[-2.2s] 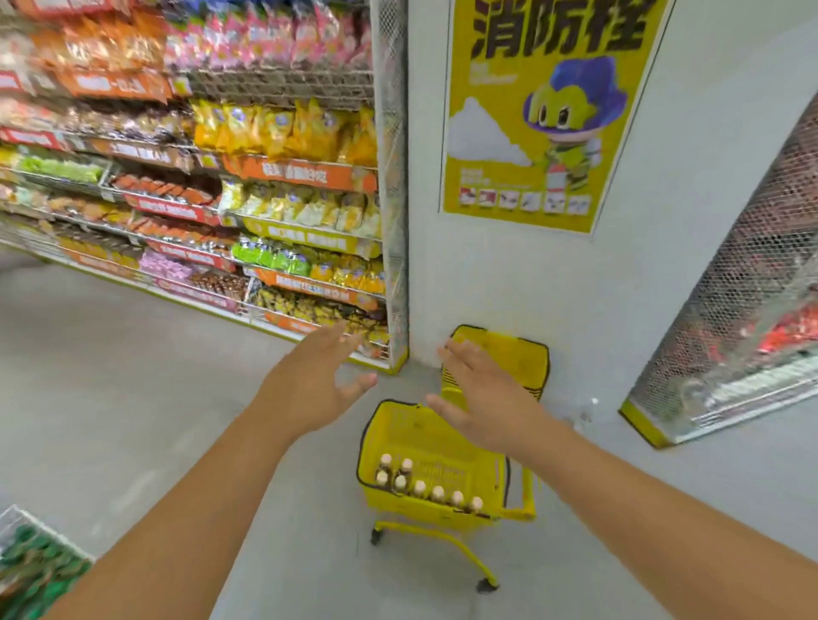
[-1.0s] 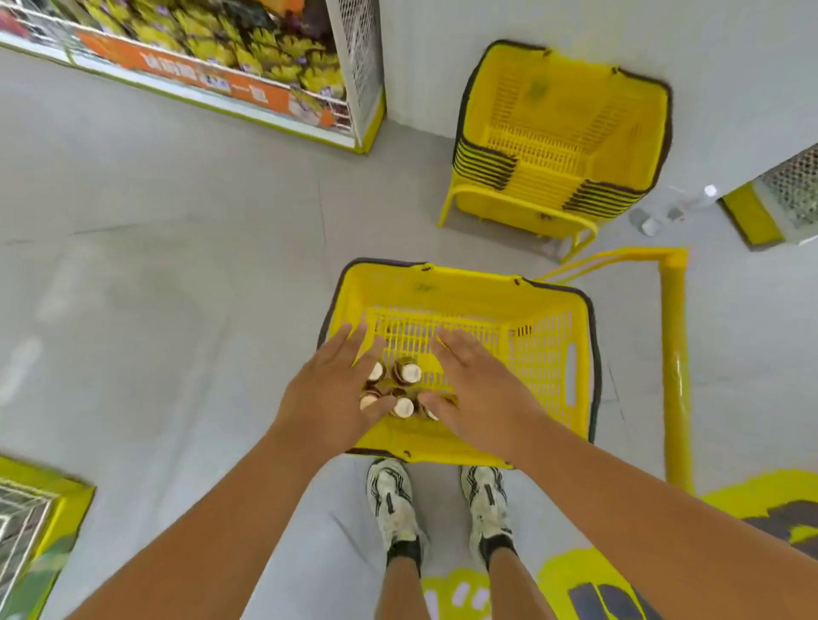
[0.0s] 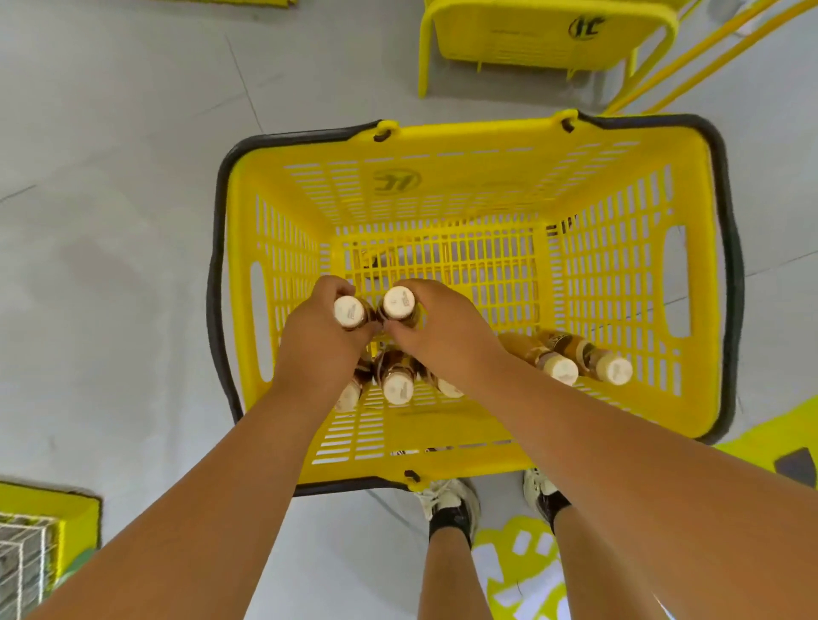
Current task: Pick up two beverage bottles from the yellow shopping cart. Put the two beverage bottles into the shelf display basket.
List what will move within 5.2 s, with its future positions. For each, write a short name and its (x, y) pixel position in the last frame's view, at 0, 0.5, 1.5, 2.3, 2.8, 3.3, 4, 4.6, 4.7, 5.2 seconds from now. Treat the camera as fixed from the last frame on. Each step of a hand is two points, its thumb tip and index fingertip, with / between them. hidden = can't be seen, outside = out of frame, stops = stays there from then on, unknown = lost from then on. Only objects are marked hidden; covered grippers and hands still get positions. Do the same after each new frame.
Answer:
brown Nescafe coffee bottle: (354, 314) (371, 318) hidden hidden hidden hidden hidden hidden hidden hidden
brown Nescafe coffee bottle: (396, 308) (433, 294) hidden hidden hidden hidden hidden hidden hidden hidden
left hand: (379, 322)/(353, 295) (395, 325)/(367, 284) unknown
right hand: (385, 321)/(391, 288) (418, 307)/(426, 268) unknown

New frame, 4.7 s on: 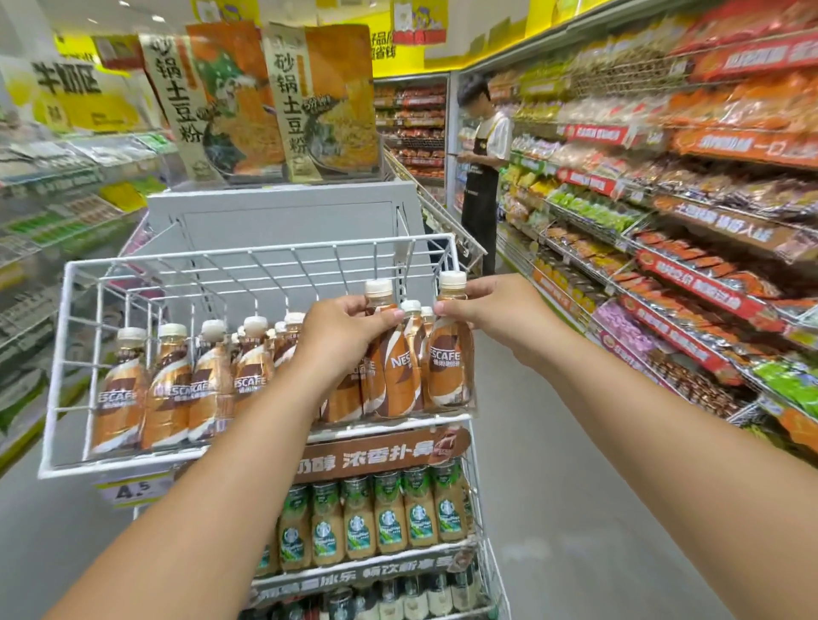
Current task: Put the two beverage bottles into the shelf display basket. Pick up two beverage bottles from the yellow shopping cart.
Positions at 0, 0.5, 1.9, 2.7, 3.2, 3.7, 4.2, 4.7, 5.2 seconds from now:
brown Nescafe coffee bottle: (387, 350) (404, 359) stops
left hand: (409, 307)/(379, 304) (419, 311)/(388, 305) (444, 423)/(414, 358) outside unknown
right hand: (432, 308)/(442, 307) (422, 321)/(446, 318) (494, 413)/(502, 349) outside unknown

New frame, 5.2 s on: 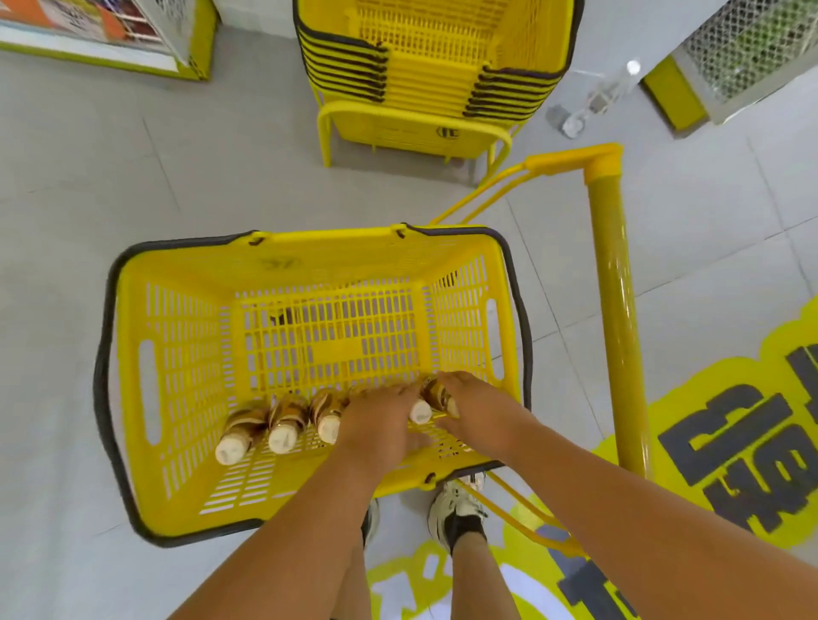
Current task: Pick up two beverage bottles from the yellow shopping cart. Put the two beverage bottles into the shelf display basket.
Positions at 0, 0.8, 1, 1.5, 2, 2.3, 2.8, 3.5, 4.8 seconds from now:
brown Nescafe coffee bottle: (414, 405) (412, 391) (409, 375) hidden hidden hidden hidden hidden hidden
brown Nescafe coffee bottle: (440, 396) (452, 386) (463, 381) hidden hidden hidden hidden hidden hidden
left hand: (433, 433)/(422, 376) (434, 400)/(424, 372) (432, 386)/(420, 345) unknown
right hand: (437, 418)/(437, 368) (457, 394)/(456, 384) (467, 396)/(462, 370) unknown

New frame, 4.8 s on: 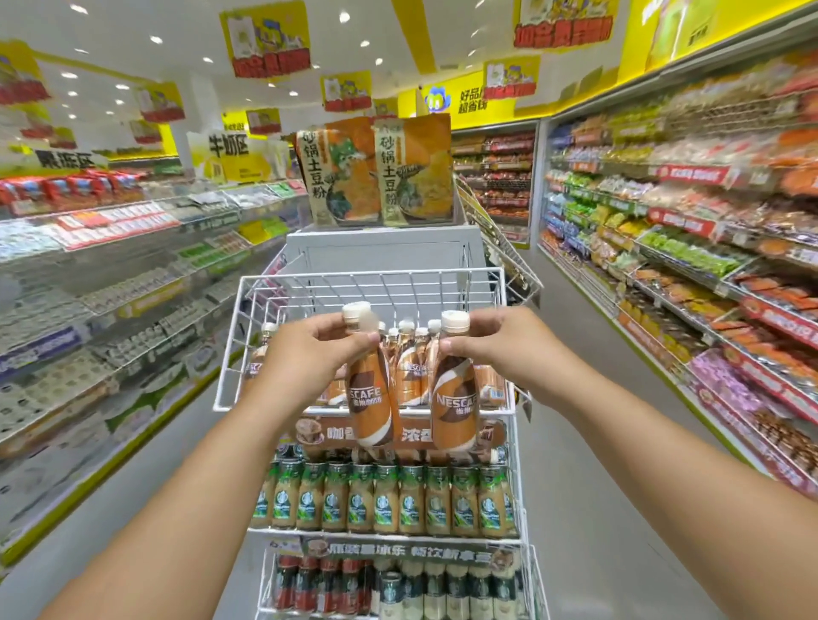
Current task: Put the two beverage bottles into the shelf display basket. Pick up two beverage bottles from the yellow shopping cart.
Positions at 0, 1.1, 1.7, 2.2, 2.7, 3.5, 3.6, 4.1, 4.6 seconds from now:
brown Nescafe coffee bottle: (367, 378) (398, 372) (407, 361) (407, 361) (407, 361) hidden hidden hidden hidden
brown Nescafe coffee bottle: (455, 384) (426, 368) (435, 361) (435, 361) (435, 361) hidden hidden hidden hidden
left hand: (377, 338)/(369, 324) (395, 327)/(389, 313) (387, 326)/(374, 300) (418, 376)/(403, 327) (529, 511)/(503, 426) unknown
right hand: (431, 348)/(444, 340) (405, 328)/(420, 334) (408, 321)/(425, 306) (446, 385)/(466, 341) (587, 553)/(600, 454) unknown

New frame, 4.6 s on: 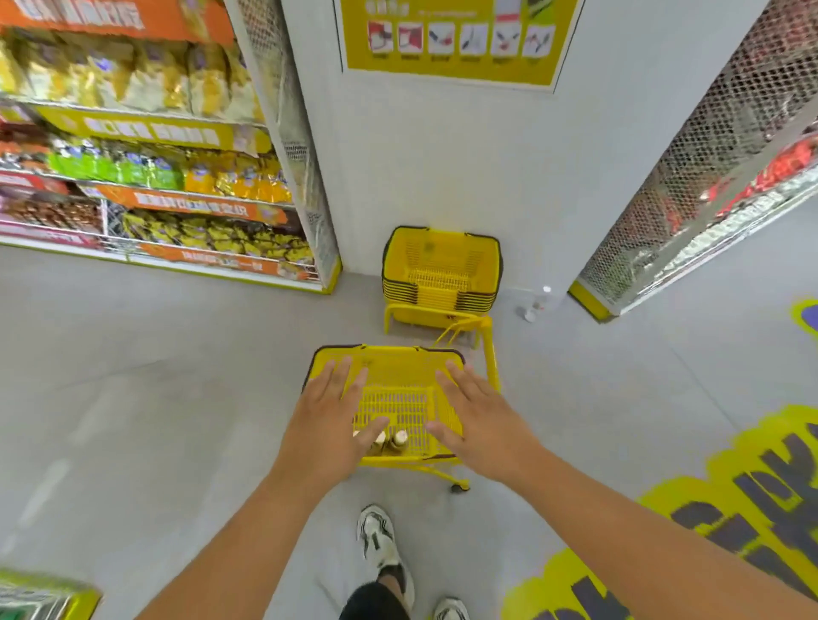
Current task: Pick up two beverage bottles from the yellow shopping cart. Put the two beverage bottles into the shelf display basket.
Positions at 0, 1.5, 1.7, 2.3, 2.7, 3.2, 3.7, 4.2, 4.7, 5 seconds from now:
brown Nescafe coffee bottle: (378, 441) (381, 438) (380, 431) (386, 403) (391, 336) (326, 101) outside outside hidden hidden
brown Nescafe coffee bottle: (399, 441) (399, 442) (398, 436) (408, 401) (423, 326) (456, 99) outside outside hidden hidden
left hand: (388, 414)/(363, 379) (387, 445)/(386, 427) (389, 432)/(385, 422) (394, 403)/(389, 395) (395, 332)/(390, 329) (329, 76)/(328, 64) outside outside unknown
right hand: (424, 416)/(439, 379) (397, 447)/(395, 425) (395, 439)/(395, 424) (402, 402)/(407, 395) (416, 323)/(424, 313) (451, 88)/(455, 73) outside outside unknown

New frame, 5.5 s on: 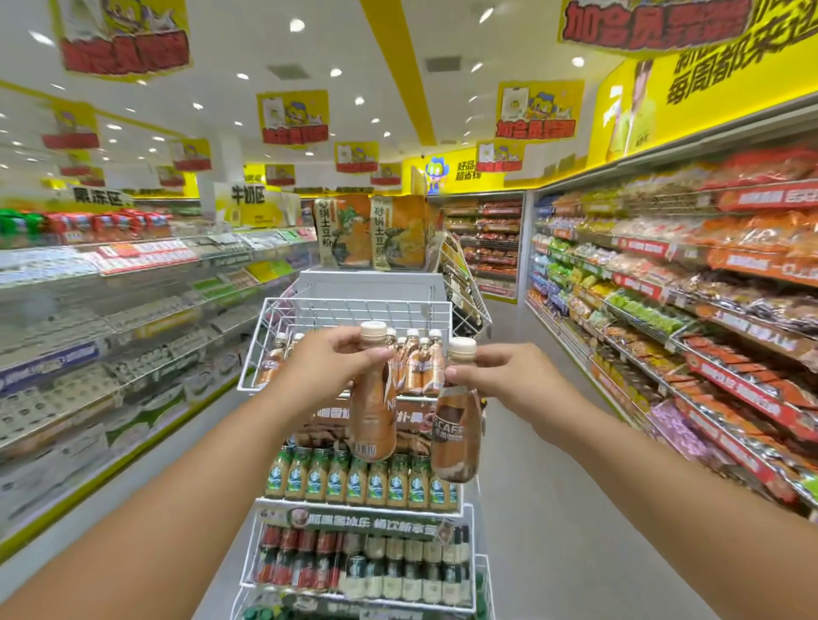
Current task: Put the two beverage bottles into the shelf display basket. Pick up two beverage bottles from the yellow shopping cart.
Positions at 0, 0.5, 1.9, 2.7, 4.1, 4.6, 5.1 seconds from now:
brown Nescafe coffee bottle: (372, 394) (343, 330) (321, 366) (334, 359) (334, 359) (334, 359) hidden
brown Nescafe coffee bottle: (456, 413) (392, 337) (340, 363) (356, 361) (356, 361) (356, 361) hidden
left hand: (387, 351)/(386, 338) (352, 304)/(350, 297) (330, 336)/(323, 328) (332, 341)/(325, 311) (387, 469)/(382, 417) outside/(547, 534) outside
right hand: (444, 371)/(444, 364) (383, 313)/(387, 311) (336, 341)/(345, 338) (352, 333)/(363, 324) (406, 486)/(454, 438) outside unknown

